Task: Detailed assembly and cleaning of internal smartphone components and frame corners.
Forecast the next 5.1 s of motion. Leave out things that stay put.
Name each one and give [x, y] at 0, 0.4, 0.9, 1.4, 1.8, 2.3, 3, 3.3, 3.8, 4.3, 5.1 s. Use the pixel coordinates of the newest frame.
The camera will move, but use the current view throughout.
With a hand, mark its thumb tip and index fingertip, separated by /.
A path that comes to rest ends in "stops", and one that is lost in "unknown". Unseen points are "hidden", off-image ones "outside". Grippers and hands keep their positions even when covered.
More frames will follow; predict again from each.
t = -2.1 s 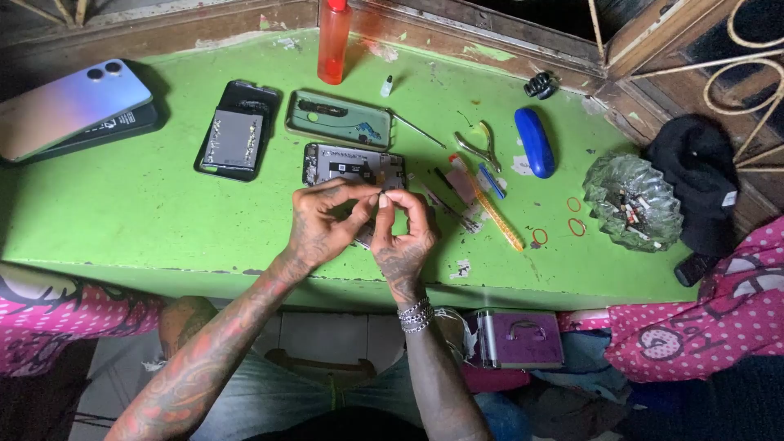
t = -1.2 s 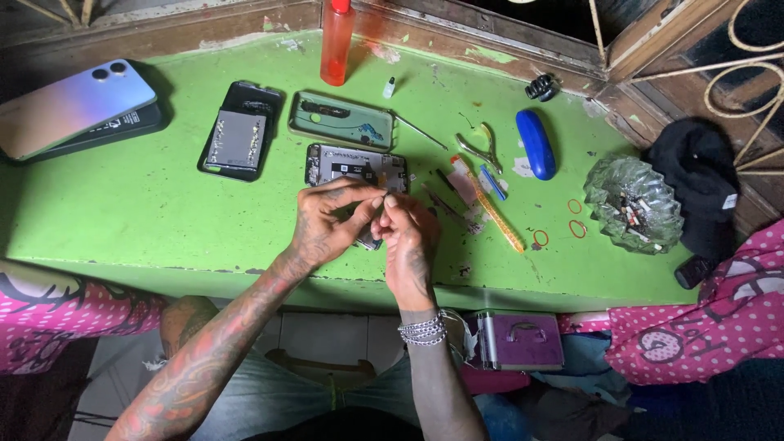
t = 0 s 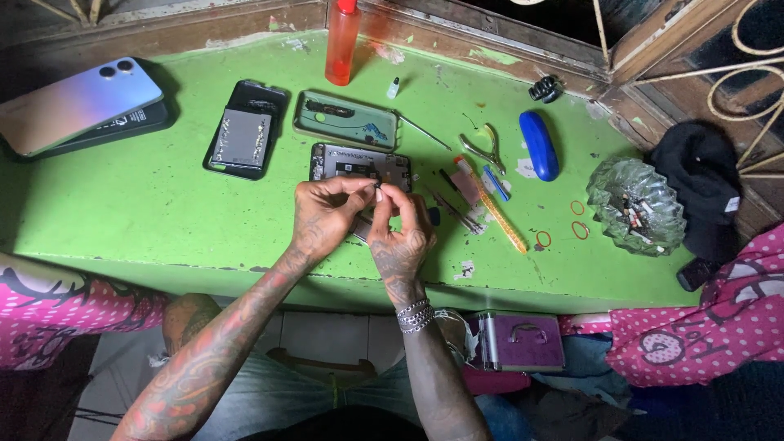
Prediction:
right hand: [380, 190]/[380, 184] [384, 192]/[385, 187] [390, 196]/[389, 193] [384, 195]/[386, 186] [382, 190]/[388, 182] [377, 189]/[381, 179] [380, 191]/[387, 168] [385, 194]/[391, 174] [394, 194]/[387, 197] [390, 196]/[386, 194] [384, 199]/[389, 185]

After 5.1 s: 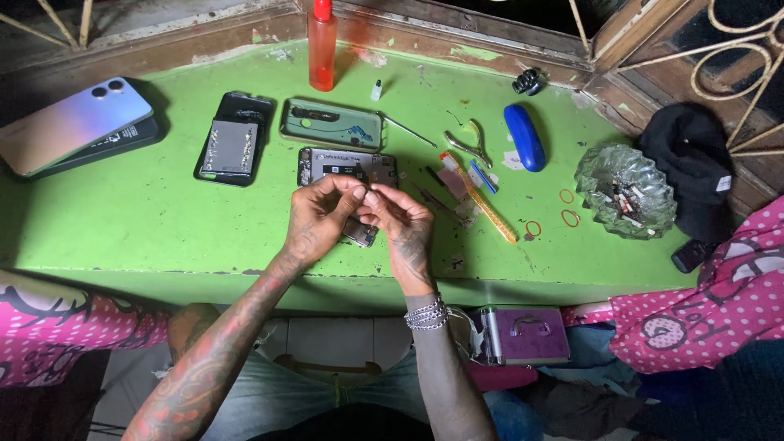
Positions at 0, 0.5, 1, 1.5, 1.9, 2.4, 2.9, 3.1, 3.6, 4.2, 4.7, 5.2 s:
small black camera module: [368, 189] [364, 188] hidden hidden hidden hidden hidden hidden [386, 197] [384, 198] [383, 201] [382, 204]
phone motherboard with metal shields: [358, 232] [358, 232] [358, 232] [350, 226] [356, 222] [362, 213] [371, 195] [372, 192] [360, 196] stops
left hand: [363, 189]/[364, 187] [360, 187]/[363, 187] [354, 248]/[338, 220] [353, 241]/[344, 207] [355, 239]/[346, 203] [368, 231]/[364, 181] [369, 204]/[367, 176] [375, 200]/[369, 175] [357, 201]/[351, 175] [360, 202]/[354, 178] stops
right hand: [370, 196]/[374, 183] [366, 194]/[370, 183] [367, 222]/[369, 212] [363, 228]/[364, 223] [368, 224]/[370, 215] [378, 216]/[382, 205] [390, 203]/[394, 193] [390, 203]/[393, 193] [395, 199]/[393, 191] [393, 206]/[394, 194] [386, 210]/[390, 194] [385, 209]/[387, 196]

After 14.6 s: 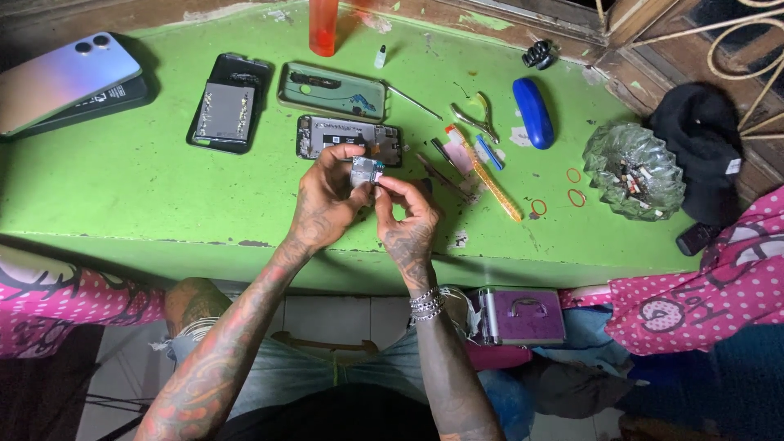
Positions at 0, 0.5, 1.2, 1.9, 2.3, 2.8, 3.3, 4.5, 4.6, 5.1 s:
phone motherboard with metal shields: [366, 174] [365, 174] [356, 162] [349, 161] [344, 170] [340, 181] [339, 186] [356, 195] [359, 195] [368, 190]
left hand: [371, 188]/[366, 150] [368, 189]/[364, 152] [359, 170]/[347, 140] [349, 165]/[331, 140] [349, 167]/[333, 149] [344, 177]/[325, 161] [330, 169]/[318, 169] [315, 196]/[319, 177] [317, 195]/[320, 177] [330, 181]/[323, 150]
right hand: [378, 190]/[379, 177] [375, 190]/[377, 178] [362, 193]/[381, 164] [347, 196]/[374, 163] [343, 200]/[364, 166] [349, 211]/[361, 174] [343, 212]/[356, 176] [362, 214]/[373, 184] [363, 216]/[375, 185] [368, 209]/[385, 180]

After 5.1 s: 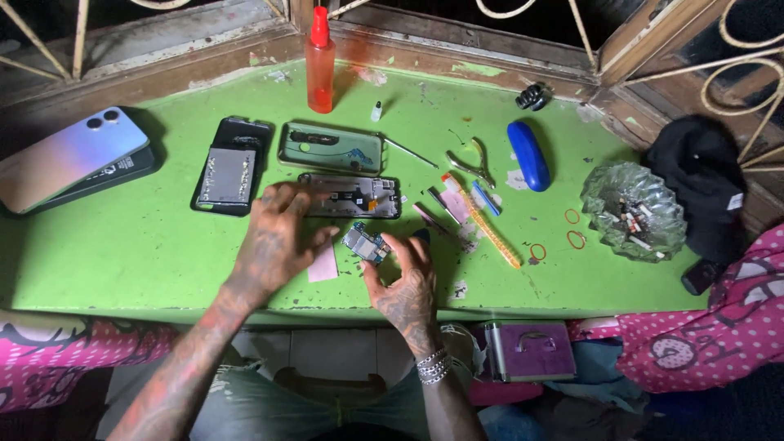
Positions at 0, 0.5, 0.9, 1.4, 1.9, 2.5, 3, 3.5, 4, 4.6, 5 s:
phone motherboard with metal shields: [365, 245] [389, 235] [416, 230] [398, 249] [389, 259] [397, 252] [395, 251] [396, 249] [389, 254] [395, 243] [393, 246]
open smartphone chassis: [349, 196] [349, 196] [350, 207] [349, 223] [340, 233] stops
left hand: [328, 235]/[321, 207] [342, 222]/[329, 188] [323, 224]/[334, 188] [316, 220]/[358, 201] [319, 220]/[358, 206] [321, 222]/[329, 200] [315, 227]/[316, 202] [317, 225]/[315, 194] [319, 230]/[312, 203] [315, 246]/[316, 202] [320, 248]/[312, 216]
right hand: [366, 264]/[382, 236] [385, 252]/[410, 229] [406, 252]/[433, 233] [398, 265]/[410, 235] [396, 274]/[398, 245] [404, 269]/[410, 243] [397, 266]/[411, 241] [399, 266]/[412, 241] [389, 271]/[403, 249] [395, 262]/[410, 241] [392, 267]/[409, 243]

